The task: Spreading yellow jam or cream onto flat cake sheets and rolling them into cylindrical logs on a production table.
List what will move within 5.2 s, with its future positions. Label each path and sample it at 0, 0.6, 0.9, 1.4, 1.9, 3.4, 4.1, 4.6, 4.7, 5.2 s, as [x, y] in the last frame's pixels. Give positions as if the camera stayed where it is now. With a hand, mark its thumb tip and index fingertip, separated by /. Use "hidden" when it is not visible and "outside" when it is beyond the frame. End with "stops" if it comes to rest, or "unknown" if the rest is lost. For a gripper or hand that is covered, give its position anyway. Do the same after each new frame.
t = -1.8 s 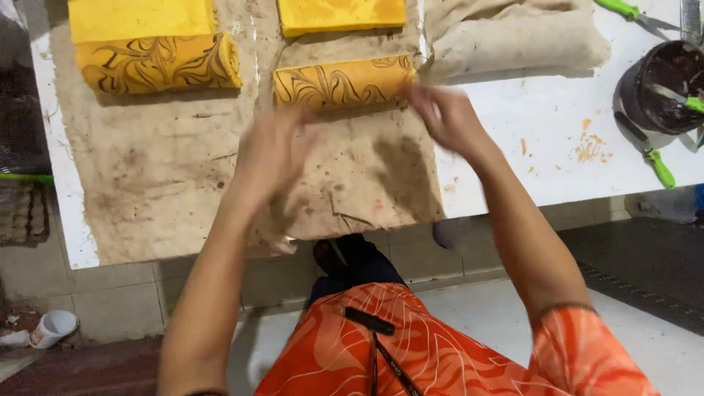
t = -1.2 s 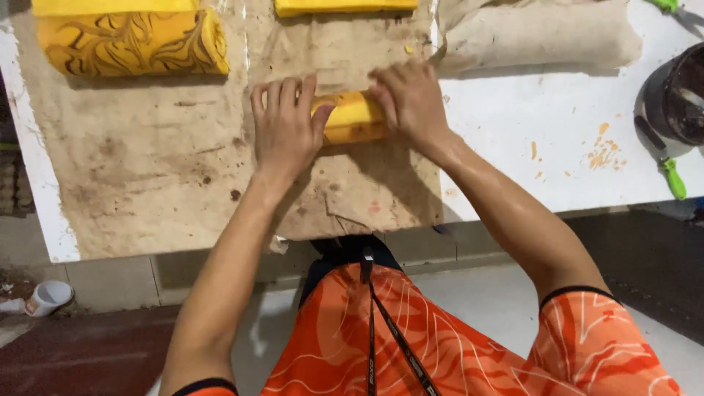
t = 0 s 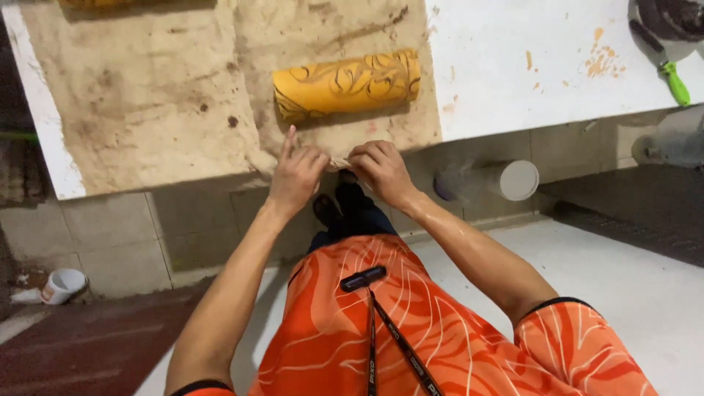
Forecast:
yellow swirl-patterned cake roll: [132, 3] outside outside outside [164, 10] [165, 126] [198, 112] stops
beige baking paper sheet: outside outside outside outside outside hidden outside outside outside [558, 33]
left hand: [327, 163]/[323, 165] [336, 54]/[320, 78] [340, 81]/[322, 66] outside outside [135, 99]/[136, 97] outside unknown
right hand: [347, 166]/[349, 162] [355, 52]/[366, 68] [354, 75]/[352, 60] outside outside [141, 109]/[167, 89] outside outside outside [641, 24]/[624, 14]

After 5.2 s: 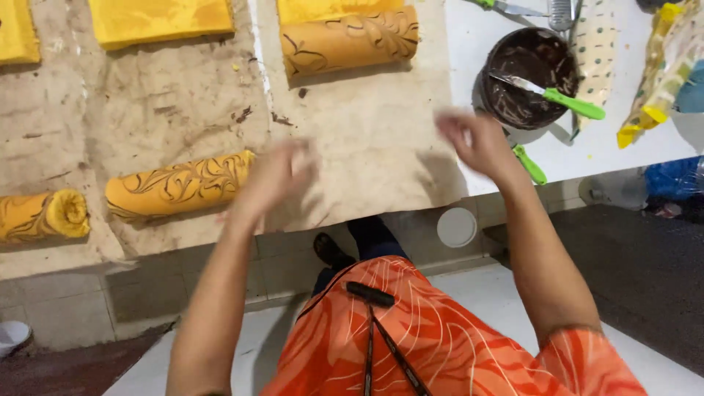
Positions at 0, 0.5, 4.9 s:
left hand: [317, 164]/[312, 151] [363, 62]/[328, 37] unknown
right hand: [443, 134]/[435, 122] [358, 54]/[362, 39] [123, 349]/[148, 341]

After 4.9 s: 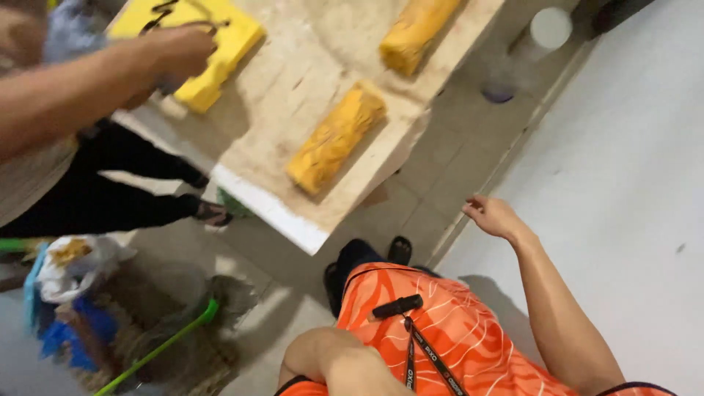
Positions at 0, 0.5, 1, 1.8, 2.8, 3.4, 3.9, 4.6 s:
green-handled spatula: hidden hidden outside outside [155, 304] [104, 231] [91, 205] [185, 255]
right hand: [464, 208]/[466, 203] [541, 97]/[538, 98] outside outside [159, 311]/[166, 302] [104, 240]/[119, 239] [81, 208]/[98, 214] [173, 266]/[185, 264]

